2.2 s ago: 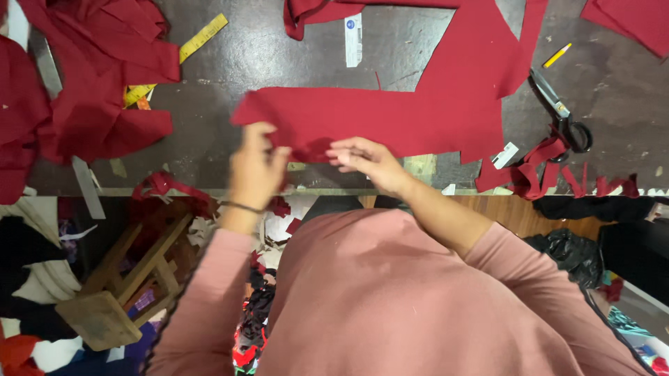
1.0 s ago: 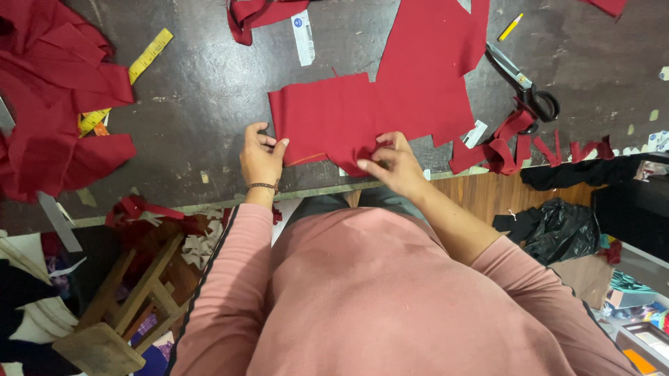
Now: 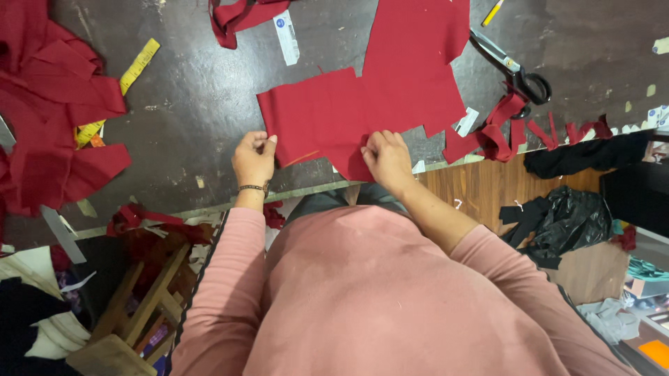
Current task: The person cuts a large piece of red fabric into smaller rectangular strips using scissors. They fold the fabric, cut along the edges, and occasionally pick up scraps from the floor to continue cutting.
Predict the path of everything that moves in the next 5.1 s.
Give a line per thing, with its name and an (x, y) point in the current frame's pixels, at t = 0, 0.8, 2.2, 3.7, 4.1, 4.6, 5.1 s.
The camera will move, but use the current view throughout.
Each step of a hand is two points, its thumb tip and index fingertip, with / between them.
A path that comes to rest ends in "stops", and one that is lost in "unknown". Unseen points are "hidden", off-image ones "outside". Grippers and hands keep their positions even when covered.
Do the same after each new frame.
large irregular red fabric piece: (389, 90) (391, 93) (388, 100) (428, 25) stops
left hand: (274, 139)/(266, 137) (284, 138)/(276, 137) (316, 112)/(312, 103) outside outside outside outside
right hand: (364, 151)/(371, 149) (385, 150)/(383, 140) outside outside outside outside outside

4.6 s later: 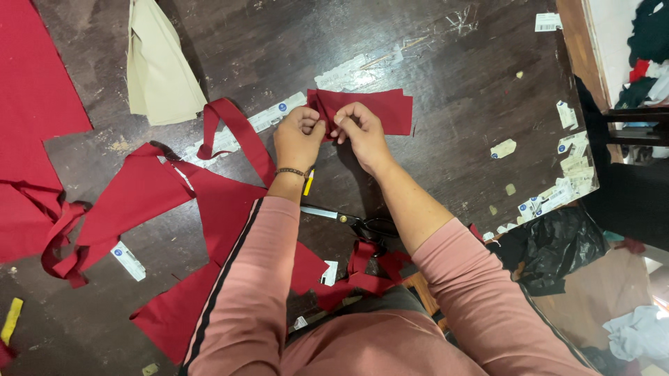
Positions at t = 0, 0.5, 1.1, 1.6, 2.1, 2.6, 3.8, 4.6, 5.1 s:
small red fabric rectangle: (364, 112) (369, 113) (187, 306) (209, 308) (204, 313) (201, 314) (194, 325) stops
left hand: (322, 124)/(318, 118) (335, 104)/(324, 104) (129, 330)/(123, 323) (175, 326)/(170, 323) (167, 333)/(162, 332) (166, 334)/(161, 335) (153, 347)/(145, 352) (156, 345)/(137, 340) (159, 345)/(138, 338)
right hand: (337, 116)/(336, 118) (345, 117)/(336, 114) (233, 295)/(227, 273) (240, 292)/(242, 285) (233, 291)/(234, 284) (236, 286)/(237, 284) (228, 298)/(230, 296) (231, 293)/(232, 286) (229, 296)/(231, 289)

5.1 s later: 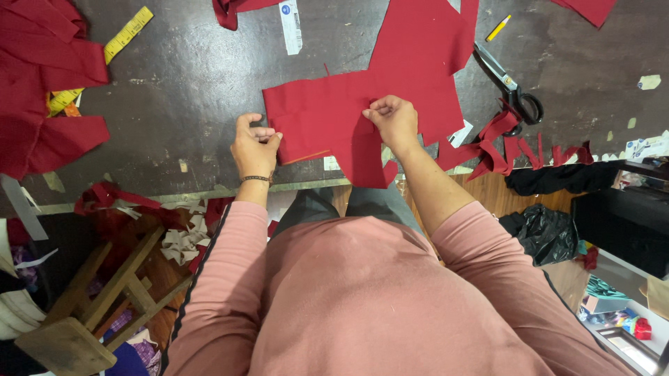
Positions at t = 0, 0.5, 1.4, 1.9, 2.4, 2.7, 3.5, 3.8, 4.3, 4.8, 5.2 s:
black-handled scissors: (510, 84) (510, 84) (510, 84) (510, 84) (515, 84) (509, 86) (554, 85) (503, 167) (407, 201) (399, 193) (408, 206)
left hand: (278, 136)/(261, 119) (278, 132)/(260, 115) (277, 133)/(256, 114) (278, 132)/(259, 116) (267, 129)/(259, 120) (307, 169)/(314, 164) (350, 190)/(352, 174) (348, 159)/(355, 145) (359, 163)/(372, 132) (359, 165)/(372, 131) (346, 147)/(349, 136)
right hand: (368, 115)/(372, 109) (367, 114)/(371, 110) (367, 114)/(372, 113) (367, 113)/(373, 112) (519, 110)/(525, 103) (515, 114)/(522, 103) (561, 110)/(555, 106) (489, 177)/(487, 168) (395, 223)/(404, 226) (386, 220)/(398, 220) (394, 230)/(405, 230)

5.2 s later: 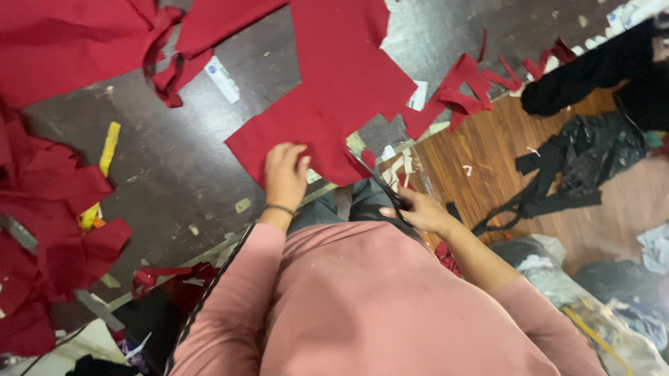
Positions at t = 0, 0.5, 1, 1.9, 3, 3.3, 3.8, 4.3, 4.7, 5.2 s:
black-handled scissors: (383, 184) (387, 122) (387, 115) (382, 82) (377, 84) (377, 84) (377, 84) (377, 84) (381, 85) (382, 109)
left hand: (306, 157)/(305, 146) (236, 173)/(227, 168) (239, 160)/(222, 156) (249, 175)/(236, 175) (249, 175)/(240, 173) (253, 179)/(235, 176) (255, 189)/(227, 180) (246, 180)/(242, 168) (248, 181)/(244, 168) (283, 157)/(288, 144)
right hand: (379, 211)/(396, 206) (391, 156)/(410, 151) (391, 150)/(408, 145) (385, 124)/(399, 109) (321, 126)/(326, 126) (328, 121)/(336, 119) (348, 127)/(347, 114) (330, 138)/(316, 132) (385, 130)/(393, 119) (391, 155)/(393, 139)

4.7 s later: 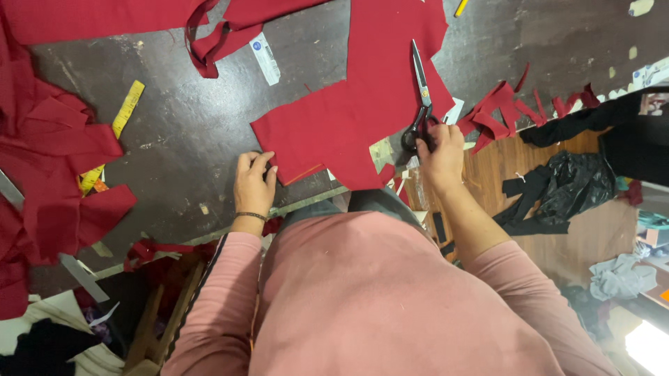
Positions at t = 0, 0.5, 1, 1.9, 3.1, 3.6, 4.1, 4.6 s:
black-handled scissors: (424, 98) (419, 121) (402, 189) (386, 176) (383, 168) (376, 157) (377, 146) (401, 106)
left hand: (274, 169)/(272, 155) (319, 152)/(326, 140) (336, 149)/(347, 128) (338, 151)/(350, 134) (339, 148)/(348, 117) (337, 149)/(348, 118) (336, 147)/(347, 117) (341, 157)/(332, 133)
right hand: (419, 143)/(431, 133) (420, 168)/(425, 152) (400, 220)/(409, 214) (383, 206)/(394, 206) (381, 197)/(392, 198) (375, 191)/(385, 186) (372, 173)/(385, 182) (418, 130)/(434, 117)

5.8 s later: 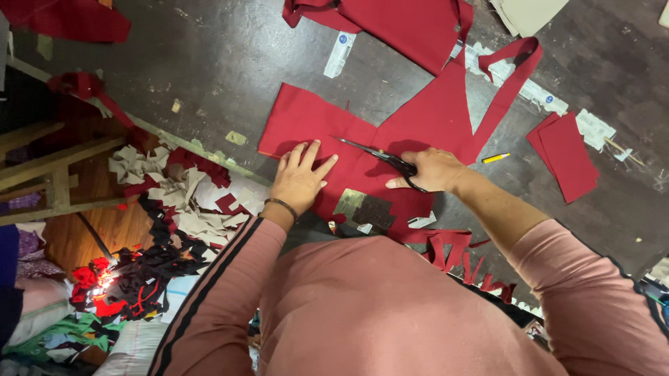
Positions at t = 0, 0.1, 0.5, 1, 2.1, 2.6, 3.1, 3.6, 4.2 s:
black-handled scissors: (385, 157) (384, 155) (375, 152) (364, 148) (326, 128) (330, 116) (404, 175) (367, 210) (359, 203)
left hand: (324, 183)/(335, 158) (324, 183)/(334, 158) (323, 183)/(335, 158) (323, 184)/(335, 158) (323, 184)/(333, 157) (323, 177)/(329, 151) (310, 204)/(312, 182) (317, 212)/(317, 190) (316, 211)/(317, 190)
right hand: (395, 185)/(406, 175) (398, 181)/(407, 174) (388, 179)/(400, 172) (377, 175)/(387, 168) (343, 158)/(350, 149) (343, 152)/(354, 144) (400, 208)/(419, 208) (375, 239)/(391, 233) (365, 232)/(382, 226)

